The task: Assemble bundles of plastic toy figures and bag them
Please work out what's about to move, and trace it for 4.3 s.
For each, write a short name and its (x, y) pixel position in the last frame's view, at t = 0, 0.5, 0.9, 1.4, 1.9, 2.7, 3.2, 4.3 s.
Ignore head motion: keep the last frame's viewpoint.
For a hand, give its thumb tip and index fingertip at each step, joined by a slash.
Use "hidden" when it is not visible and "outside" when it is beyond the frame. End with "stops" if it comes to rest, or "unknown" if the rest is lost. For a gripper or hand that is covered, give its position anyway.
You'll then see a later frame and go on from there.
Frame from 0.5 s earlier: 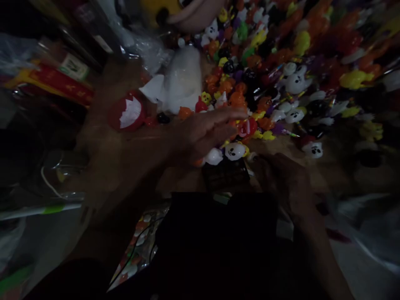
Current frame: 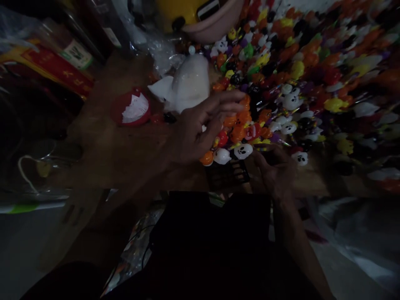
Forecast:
white ghost toy with red collar: (301, 158) (301, 158) (301, 158) (301, 158) (282, 159) (255, 159) (265, 156) hidden
left hand: (228, 116)/(246, 97) (231, 123)/(244, 108) (249, 149)/(251, 147) (247, 150)/(253, 144) (250, 145)/(252, 142) (241, 142)/(248, 140) (243, 140)/(246, 141) (254, 153)/(255, 153)
right hand: (251, 151)/(253, 153) (247, 153)/(239, 146) (244, 153)/(233, 149) (318, 148)/(306, 146) (293, 142)/(292, 147) (265, 170)/(266, 170) (246, 160)/(246, 159) (238, 160)/(237, 154)

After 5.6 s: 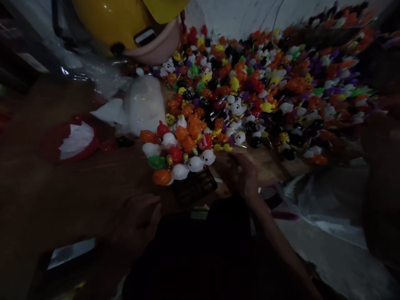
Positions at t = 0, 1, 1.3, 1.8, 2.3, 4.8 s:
orange toy with purple collar: hidden (240, 142) (235, 160) (196, 175) (182, 180) (172, 182)
left hand: (157, 202)/(159, 196) (174, 179)/(175, 174) (172, 187)/(170, 176) (184, 184)/(173, 170) (179, 182)/(175, 169) (183, 185)/(178, 174)
right hand: (228, 158)/(222, 153) (237, 158)/(232, 160) (227, 175)/(225, 173) (189, 182)/(191, 181) (180, 184)/(182, 184) (244, 128)/(246, 121)

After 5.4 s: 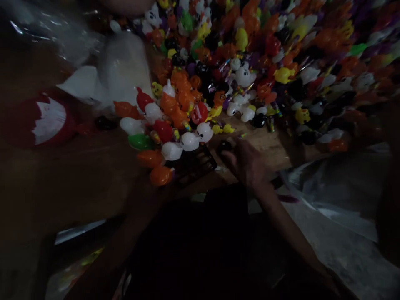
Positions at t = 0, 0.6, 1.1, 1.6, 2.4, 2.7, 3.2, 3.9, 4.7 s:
black toy with white collar: (225, 148) (216, 150) (230, 176) (259, 160) (206, 165) (195, 159) (189, 161) (184, 165) (184, 165)
orange toy figure: hidden hidden hidden (286, 111) (286, 111) (286, 111) (286, 111) (286, 111) (216, 152)
left hand: (171, 179)/(169, 177) (174, 173)/(172, 164) (172, 175)/(171, 172) (174, 178)/(172, 172) (175, 173)/(174, 168) (175, 173)/(176, 166) (175, 176)/(175, 169) (185, 166)/(187, 156) (187, 168)/(186, 155)
right hand: (227, 152)/(231, 141) (226, 154)/(229, 153) (229, 172)/(225, 164) (236, 165)/(235, 166) (195, 168)/(195, 169) (187, 166)/(187, 170) (190, 168)/(187, 172) (280, 127)/(284, 130) (199, 159)/(200, 161)

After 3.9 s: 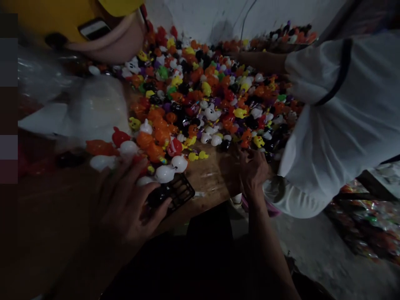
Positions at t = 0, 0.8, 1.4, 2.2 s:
orange toy figure: (247, 138) (190, 178) hidden hidden
orange toy figure: hidden hidden (224, 134) (232, 150)
left hand: (160, 197)/(160, 187) (161, 199)/(159, 185) (185, 183)/(184, 156) (179, 177)/(184, 155)
right hand: (242, 150)/(246, 152) (174, 186)/(176, 188) unknown

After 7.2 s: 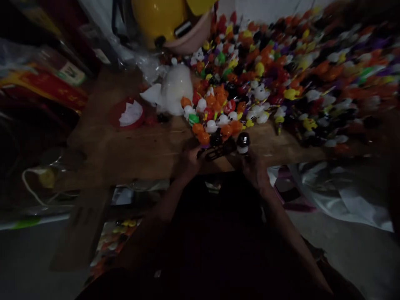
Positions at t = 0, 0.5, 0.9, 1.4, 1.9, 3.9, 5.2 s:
black toy with white collar: hidden (229, 146) (235, 148) (233, 147) (226, 148) (238, 152) (217, 151)
left hand: (207, 151)/(205, 147) (206, 151)/(206, 147) (205, 160)/(206, 157) (208, 161)/(208, 158) (209, 161)/(210, 157) (204, 158)/(204, 150) (207, 157)/(208, 147)

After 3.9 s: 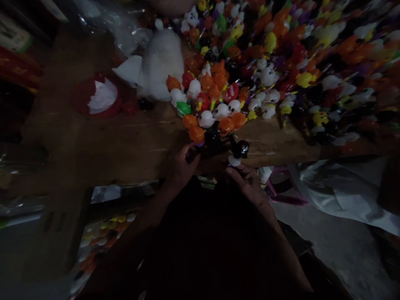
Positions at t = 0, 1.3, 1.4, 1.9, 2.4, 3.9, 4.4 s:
black toy with white collar: (239, 152) (214, 146) (213, 151) (212, 146) (209, 150) hidden hidden
right hand: (226, 167)/(221, 168) (210, 160)/(207, 160) (209, 156)/(206, 158) (207, 157)/(206, 156) (289, 126)/(290, 123) unknown

